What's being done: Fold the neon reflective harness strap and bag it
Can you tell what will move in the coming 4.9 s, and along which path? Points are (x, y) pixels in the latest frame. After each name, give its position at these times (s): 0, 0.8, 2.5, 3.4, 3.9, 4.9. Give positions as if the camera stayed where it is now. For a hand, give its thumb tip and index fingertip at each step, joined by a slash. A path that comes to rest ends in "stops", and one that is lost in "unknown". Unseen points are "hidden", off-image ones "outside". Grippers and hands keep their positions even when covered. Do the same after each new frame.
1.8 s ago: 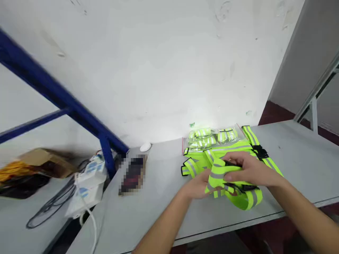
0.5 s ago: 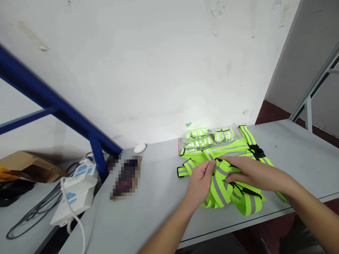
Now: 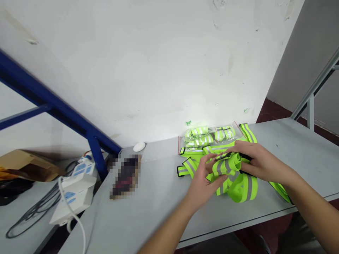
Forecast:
neon reflective harness strap: (232, 175) (232, 185) (240, 194) (226, 178) (226, 174) (228, 180)
left hand: (228, 177)/(218, 156) (217, 158)/(227, 137) unknown
right hand: (237, 162)/(225, 158) (241, 187)/(223, 179) (242, 186)/(229, 183) (217, 214)/(213, 211) (217, 209)/(214, 206) (216, 214)/(215, 205)

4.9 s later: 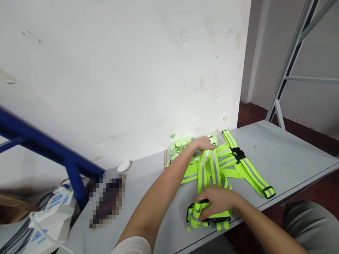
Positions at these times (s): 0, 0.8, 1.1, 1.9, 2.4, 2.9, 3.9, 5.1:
neon reflective harness strap: (211, 187) (211, 187) (212, 186) (217, 173) (216, 183) (216, 186) (219, 180) (218, 189)
left hand: (215, 141)/(213, 143) (217, 142)/(213, 142) (219, 135)/(214, 135) (205, 170)/(206, 159) (206, 194)/(206, 184) (208, 204)/(210, 195) (213, 206)/(219, 199) (212, 194)/(214, 192)
right hand: (199, 223)/(200, 215) (200, 225)/(199, 215) (199, 224)/(200, 213) (207, 202)/(206, 194) (227, 187)/(233, 181) (221, 182)/(223, 178) (221, 209)/(224, 192) (220, 195)/(224, 190)

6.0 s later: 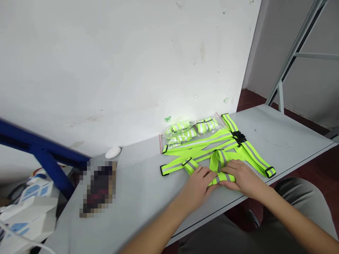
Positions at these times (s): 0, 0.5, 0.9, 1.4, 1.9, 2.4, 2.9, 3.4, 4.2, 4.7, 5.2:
neon reflective harness strap: (217, 173) (219, 175) (213, 173) (213, 179) (215, 184) (212, 175) (210, 180) (204, 170) (208, 179) (207, 171) (209, 166)
left hand: (219, 185)/(219, 177) (215, 173)/(214, 169) (209, 168)/(207, 164) (211, 172)/(209, 169) (203, 166)/(204, 161) (199, 160)/(200, 157) (202, 166)/(204, 159) (195, 157)/(194, 153) (205, 167)/(208, 163) (200, 168)/(203, 157) (205, 170)/(212, 164)
right hand: (221, 183)/(221, 173) (233, 195)/(226, 162) (232, 154)/(229, 158) (223, 165)/(220, 157) (225, 135)/(214, 147) (219, 140)/(212, 145) (219, 146)/(222, 146) (233, 142)/(224, 134) (209, 172)/(211, 137) (212, 156)/(204, 136) (204, 158)/(204, 149)

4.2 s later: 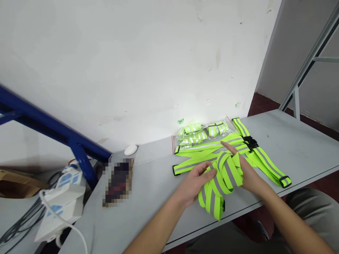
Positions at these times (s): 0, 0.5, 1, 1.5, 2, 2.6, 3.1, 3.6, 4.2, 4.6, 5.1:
neon reflective harness strap: (220, 181) (220, 173) (222, 168) (218, 164) (220, 179) (220, 173) (221, 173) (221, 173) (221, 167) (213, 162) (212, 163)
left hand: (218, 169)/(220, 165) (214, 169)/(215, 159) (218, 171)/(224, 166) (201, 166)/(191, 163) (208, 160)/(215, 159) (219, 182)/(220, 183) (221, 184)/(225, 178) (223, 185)/(226, 183) (219, 177)/(221, 162) (210, 163)/(203, 157) (206, 159)/(200, 162)
right hand: (222, 174)/(224, 140) (225, 158)/(217, 139) (218, 160)/(217, 151) (225, 162)/(228, 157) (226, 183)/(221, 183) (217, 162)/(223, 161) (226, 145)/(224, 146) (220, 182)/(215, 158) (220, 172)/(222, 164) (217, 153)/(216, 146) (217, 153)/(215, 147)

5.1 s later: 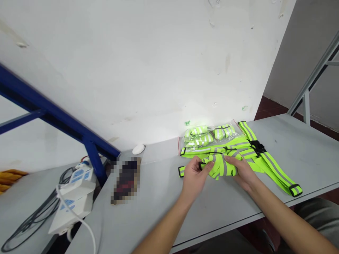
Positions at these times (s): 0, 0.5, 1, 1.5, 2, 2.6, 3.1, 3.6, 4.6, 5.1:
neon reflective harness strap: (219, 166) (221, 167) (216, 168) (205, 184) (227, 156) (211, 176) (213, 170) (211, 170) (210, 171) (212, 167)
clear plastic bag: hidden hidden hidden (162, 155) (191, 141) (190, 140) (191, 136) (190, 144) (190, 146) (193, 145)
left hand: (213, 162)/(207, 165) (219, 168)/(219, 168) (196, 154)/(193, 141) (177, 152)/(175, 154) (188, 160)/(192, 157) (190, 162)/(198, 157) (197, 157)/(202, 152) (197, 153)/(177, 143) (197, 153)/(198, 147) (194, 151)/(195, 146)
right hand: (224, 156)/(222, 150) (222, 164)/(222, 146) (216, 175)/(206, 166) (221, 191)/(196, 191) (229, 166)/(217, 158) (220, 183)/(205, 181) (221, 177)/(207, 173) (217, 177)/(205, 174) (215, 183)/(204, 172) (220, 175)/(206, 171)

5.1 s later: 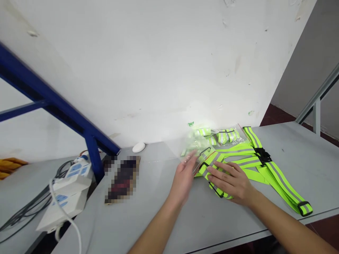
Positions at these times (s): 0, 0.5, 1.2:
clear plastic bag: (196, 147) (197, 149) (199, 154)
left hand: (197, 155)/(197, 149) (211, 163)/(208, 156) (214, 168)/(221, 166)
right hand: (223, 183)/(208, 178) (223, 181)/(209, 176) (215, 189)/(209, 178)

